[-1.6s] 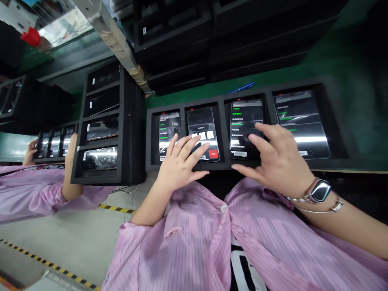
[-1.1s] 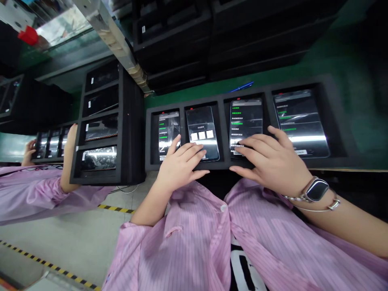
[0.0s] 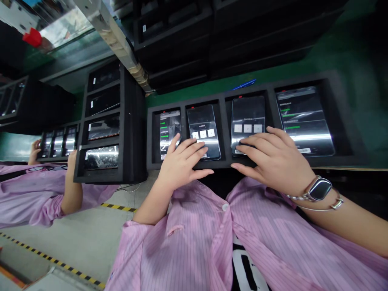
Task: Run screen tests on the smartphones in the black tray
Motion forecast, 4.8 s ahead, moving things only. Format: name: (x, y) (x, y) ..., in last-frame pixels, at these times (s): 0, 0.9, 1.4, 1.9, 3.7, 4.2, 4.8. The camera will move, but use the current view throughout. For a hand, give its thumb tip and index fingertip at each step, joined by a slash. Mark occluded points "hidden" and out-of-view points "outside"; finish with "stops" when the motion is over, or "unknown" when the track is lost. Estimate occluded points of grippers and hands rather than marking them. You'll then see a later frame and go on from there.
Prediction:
left hand: (214, 169)/(208, 147) (205, 147)/(195, 131) (183, 148)/(174, 133) (169, 147)/(164, 141) (184, 166)/(179, 164) (184, 167)/(179, 162) (174, 157)/(175, 152)
right hand: (232, 163)/(238, 149) (234, 162)/(238, 150) (234, 160)/(240, 133) (301, 143)/(321, 120) unknown

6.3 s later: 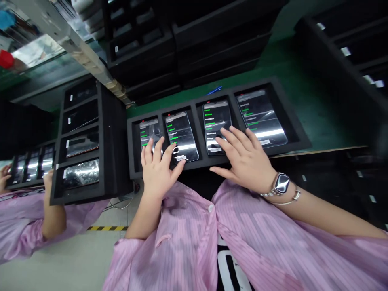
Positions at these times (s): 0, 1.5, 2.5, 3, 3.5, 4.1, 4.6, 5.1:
left hand: (183, 160)/(174, 145) (195, 138)/(186, 127) unknown
right hand: (210, 167)/(215, 138) (196, 134)/(204, 129) (239, 96)/(247, 101) (240, 97)/(247, 103) (254, 105)/(251, 109) (248, 137)/(245, 119) (213, 169)/(215, 143) (253, 159)/(269, 129)

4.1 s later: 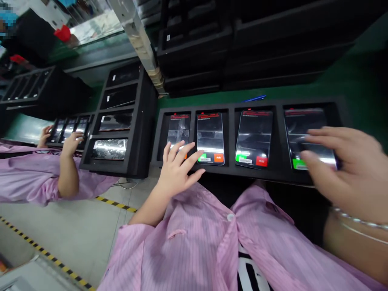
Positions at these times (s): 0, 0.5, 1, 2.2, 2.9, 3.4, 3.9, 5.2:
left hand: (201, 167)/(200, 151) (168, 161)/(160, 148) (168, 160)/(162, 145) (195, 158)/(192, 143) (176, 158)/(166, 141) (168, 123)/(168, 121) (175, 129)/(168, 119) (173, 127)/(167, 117)
right hand: (293, 153)/(296, 132) (236, 175)/(249, 149) (287, 176)/(321, 149) (249, 175)/(255, 153) (316, 171)/(344, 134) (354, 119)/(358, 97) unknown

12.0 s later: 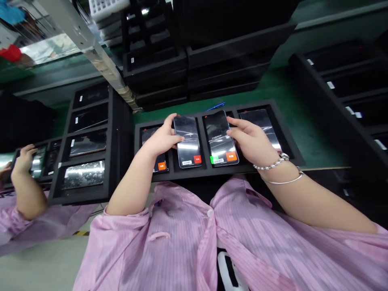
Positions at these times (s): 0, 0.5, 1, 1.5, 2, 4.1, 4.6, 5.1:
left hand: (185, 138)/(176, 114) (158, 168)/(157, 158) (154, 179)/(151, 170) (187, 177)/(183, 163) (187, 183)/(178, 162) (158, 152)/(148, 138) (165, 112)/(163, 117) (178, 97)/(179, 98)

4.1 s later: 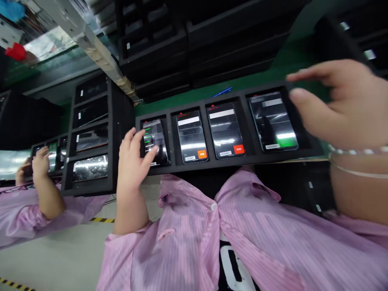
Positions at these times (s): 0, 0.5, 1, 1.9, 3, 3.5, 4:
black foam four-slot tray: (208, 134) (208, 134) (208, 134) (208, 134) (208, 134) (210, 126) (209, 134)
black smartphone: (155, 143) (155, 143) (155, 143) (155, 143) (155, 143) (145, 135) (156, 143)
black smartphone: (192, 137) (192, 137) (192, 137) (192, 137) (192, 137) (190, 127) (193, 136)
black smartphone: (226, 130) (226, 130) (226, 130) (226, 130) (226, 130) (233, 119) (227, 130)
black smartphone: (273, 121) (273, 121) (273, 121) (273, 121) (273, 121) (295, 107) (273, 124)
left hand: (157, 144)/(148, 130) (164, 102)/(163, 107) (177, 83)/(178, 84) (156, 158)/(149, 148) (154, 164)/(141, 151) (131, 161)/(110, 142) (166, 176)/(155, 159)
right hand: (289, 92)/(294, 76) (233, 79)/(241, 91) unknown

